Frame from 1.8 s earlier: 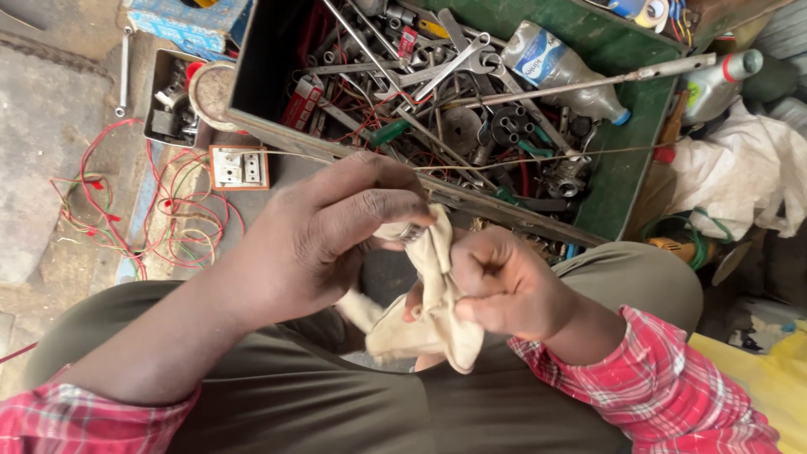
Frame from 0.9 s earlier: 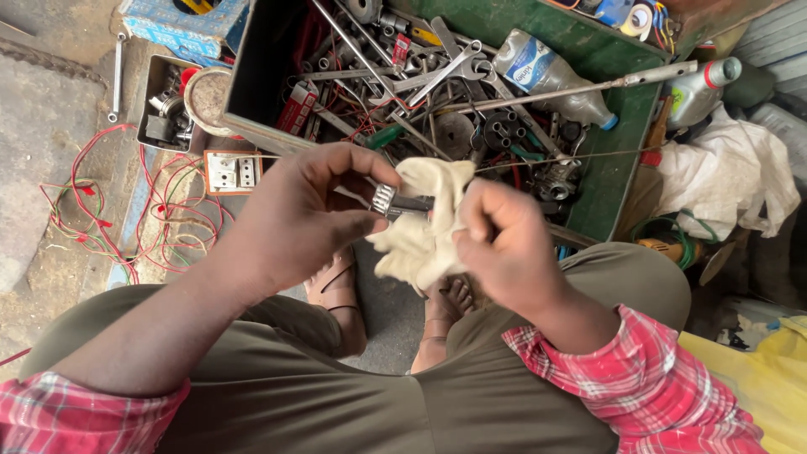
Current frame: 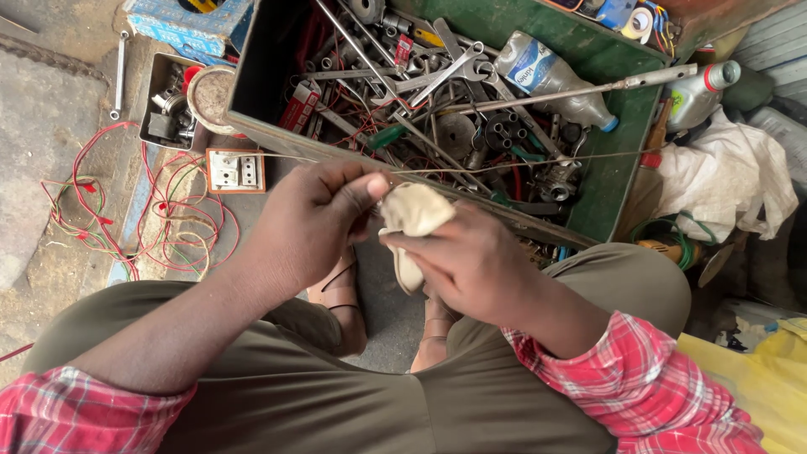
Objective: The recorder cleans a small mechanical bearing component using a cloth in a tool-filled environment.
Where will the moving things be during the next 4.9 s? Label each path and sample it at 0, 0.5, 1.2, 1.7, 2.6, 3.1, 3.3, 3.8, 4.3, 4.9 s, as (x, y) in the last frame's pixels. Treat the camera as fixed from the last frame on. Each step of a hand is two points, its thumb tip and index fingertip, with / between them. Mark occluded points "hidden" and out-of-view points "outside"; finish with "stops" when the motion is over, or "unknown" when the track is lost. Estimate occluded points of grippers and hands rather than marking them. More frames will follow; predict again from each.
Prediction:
small metal needle bearing: (382, 206) (393, 197) (386, 208) (357, 233) (383, 212) (384, 212) (390, 216) (410, 230) (420, 233) (414, 231)
cream cleaning cloth: (414, 221) (414, 248) (411, 248) (415, 228) (424, 272) (408, 231) (410, 225) (438, 267) (447, 245) (441, 245)
left hand: (383, 185)/(397, 193) (396, 204)/(405, 184) (384, 225)/(400, 195) (388, 195)/(360, 253) (376, 231)/(386, 196) (387, 197)/(348, 233) (393, 198)/(365, 219) (399, 247)/(410, 221) (413, 257)/(420, 225) (410, 251)/(427, 221)
right hand: (415, 265)/(388, 239) (427, 281)/(411, 282) (425, 283)/(402, 288) (420, 282)/(410, 261) (468, 303)/(448, 298) (411, 284)/(398, 262) (417, 279)/(391, 253) (436, 254)/(434, 231) (445, 231)/(450, 197) (447, 241)/(450, 204)

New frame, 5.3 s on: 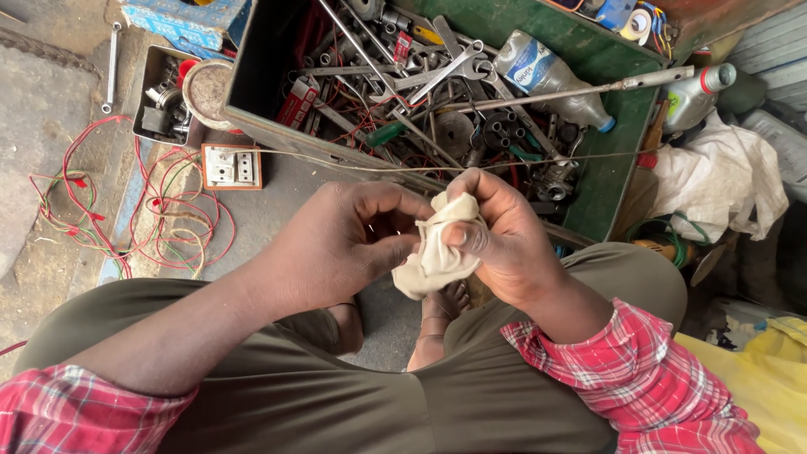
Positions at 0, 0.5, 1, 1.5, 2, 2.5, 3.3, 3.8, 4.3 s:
small metal needle bearing: (410, 230) (405, 228) (417, 220) (429, 212) (428, 212) (428, 211) (429, 206) hidden hidden
cream cleaning cloth: (438, 248) (433, 243) (442, 247) (441, 234) (442, 253) (439, 225) (431, 230) (434, 240) (443, 234)
left hand: (412, 247)/(430, 220) (404, 230)/(426, 207) (412, 249)/(427, 222) (412, 230)/(424, 205) (420, 262)/(422, 232) (409, 222)/(405, 212) (412, 216)/(411, 204) (412, 235)/(421, 210) (415, 246)/(426, 221)
right hand: (456, 232)/(453, 202) (451, 242)/(451, 203) (454, 231)/(454, 201) (451, 238)/(462, 211) (451, 231)/(451, 206) (439, 246)/(454, 207) (443, 237)/(453, 204) (445, 229)/(452, 200) (447, 228)/(453, 207)

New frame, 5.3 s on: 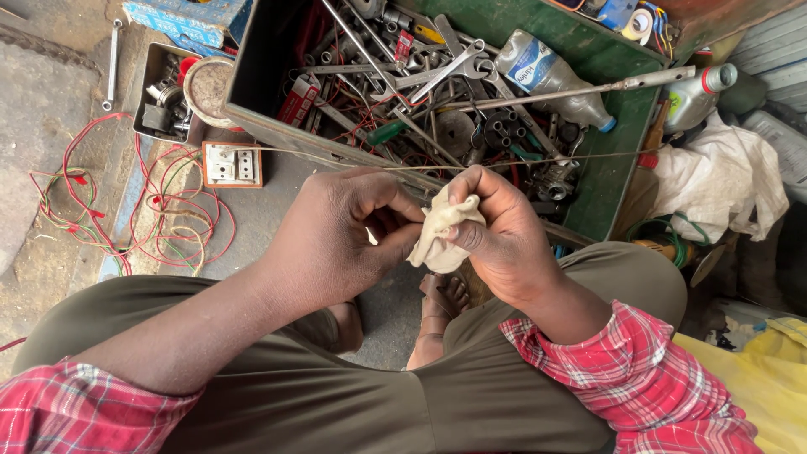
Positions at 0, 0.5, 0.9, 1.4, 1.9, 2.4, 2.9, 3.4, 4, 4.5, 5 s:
small metal needle bearing: hidden (423, 217) (426, 211) (418, 217) (421, 226) (415, 226) (422, 224) (412, 227) (424, 207) (385, 206) (414, 202)
cream cleaning cloth: (443, 232) (434, 231) (435, 232) (430, 234) (434, 237) (429, 238) (437, 235) (438, 237) (439, 238) (429, 212) (411, 281)
left hand: (418, 236)/(417, 222) (405, 214)/(404, 215) (410, 215)/(407, 200) (404, 223)/(407, 203) (405, 229)/(408, 205) (400, 229)/(406, 205) (408, 231)/(411, 208) (406, 221)/(410, 226) (424, 232)/(429, 190) (394, 183)/(397, 204) (397, 219)/(422, 187)
right hand: (449, 228)/(458, 205) (439, 249)/(450, 216) (447, 239)/(452, 209) (434, 247)/(444, 217) (443, 248)/(449, 216) (428, 257)/(441, 224) (442, 252)/(450, 217) (421, 259)/(445, 233) (450, 235)/(458, 210) (420, 271)/(398, 238) (454, 289)/(425, 300)

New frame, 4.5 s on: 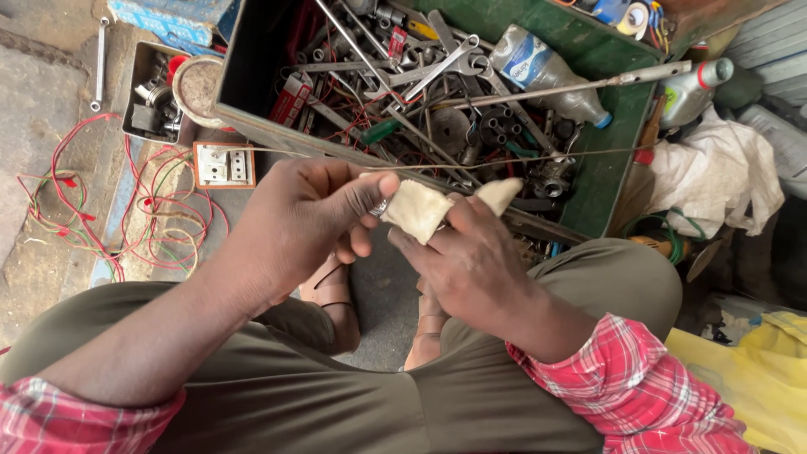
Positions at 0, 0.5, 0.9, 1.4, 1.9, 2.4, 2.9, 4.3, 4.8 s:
small metal needle bearing: (380, 206) (407, 202) (383, 211) hidden hidden hidden (405, 209) (389, 196) (409, 220)
cream cleaning cloth: (426, 209) (408, 282) (437, 210) (383, 275) (426, 276) (403, 237) (410, 230) (435, 224) (426, 194)
left hand: (388, 182)/(393, 203) (390, 220)/(415, 187) (393, 195)/(383, 211) (384, 201)/(396, 181) (405, 238)/(416, 217) (385, 223)/(373, 215) (400, 221)/(403, 198) (397, 211)/(376, 207) (407, 238)/(400, 230)
right hand: (418, 270)/(395, 237) (452, 289)/(423, 301) (418, 272)/(395, 257) (423, 277)/(394, 277) (449, 290)/(428, 268) (396, 289)/(364, 274) (398, 280)/(377, 246) (477, 173)/(429, 173) (426, 223)/(421, 202)

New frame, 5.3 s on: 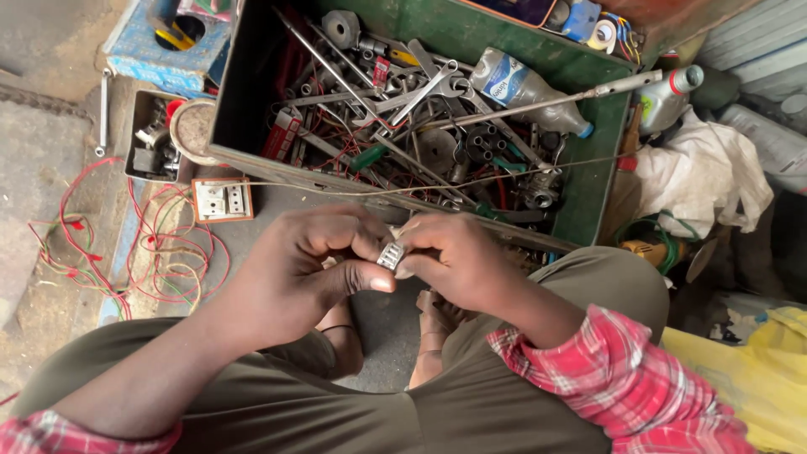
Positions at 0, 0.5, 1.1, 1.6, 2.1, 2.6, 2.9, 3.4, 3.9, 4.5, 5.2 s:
small metal needle bearing: (391, 256) (380, 241) (375, 237) (377, 232) (386, 229) (383, 236) (367, 230) (345, 222) (325, 236) hidden hidden
cream cleaning cloth: (398, 236) (427, 220) (430, 218) (430, 211) (420, 224) (386, 218) (376, 290) (416, 261) (391, 245) (358, 248) (408, 282)
left hand: (385, 279)/(377, 265) (371, 263)/(386, 221) (374, 255)/(383, 227) (377, 258)/(386, 219) (381, 247)/(392, 230) (376, 259)/(377, 231) (341, 252)/(370, 231) (327, 227)/(350, 189) (372, 264)/(385, 247) (315, 221)/(317, 205) (360, 218)/(364, 220)
right hand: (403, 257)/(396, 246) (451, 210)/(441, 192) (450, 239)/(457, 214) (448, 242)/(461, 220) (408, 278)/(411, 267) (383, 287)/(370, 269) (429, 324)/(417, 308) (444, 262)/(418, 246) (430, 228)/(418, 201) (393, 318)/(386, 292) (452, 310)/(414, 289)

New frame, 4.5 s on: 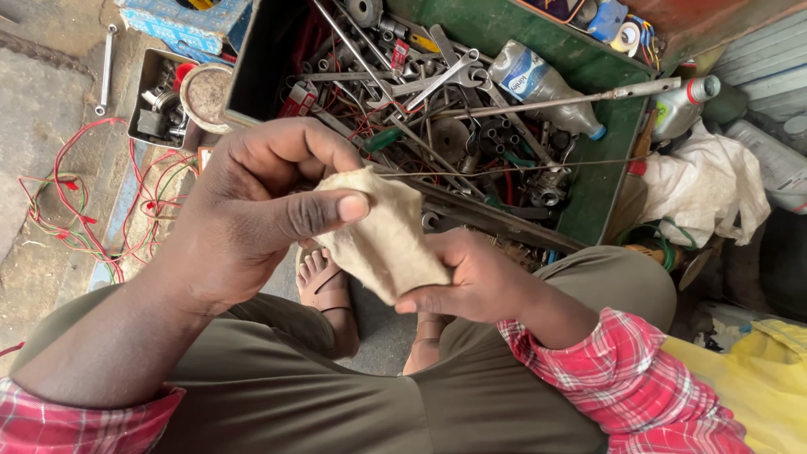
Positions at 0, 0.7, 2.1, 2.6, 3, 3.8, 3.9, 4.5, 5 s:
small metal needle bearing: hidden hidden (382, 176) (402, 226) (381, 227) (394, 213) (385, 196) (398, 207) (406, 214)
cream cleaning cloth: (381, 235) (432, 273) (413, 233) (427, 309) (412, 249) (432, 284) (438, 263) (443, 212) (441, 216)
left hand: (349, 201)/(351, 185) (382, 204)/(385, 206) (371, 182)/(388, 150) (363, 241)/(417, 215) (401, 212)/(390, 211) (391, 232)/(402, 203) (390, 223)/(392, 189) (424, 250)/(420, 255) (417, 243)/(407, 201)
right hand: (407, 310)/(398, 283) (485, 304)/(442, 280) (425, 267)/(415, 204) (446, 295)/(391, 243) (407, 283)/(394, 254) (471, 215)/(410, 223) (481, 202)/(423, 205) (428, 241)/(435, 224) (453, 217)/(443, 195)

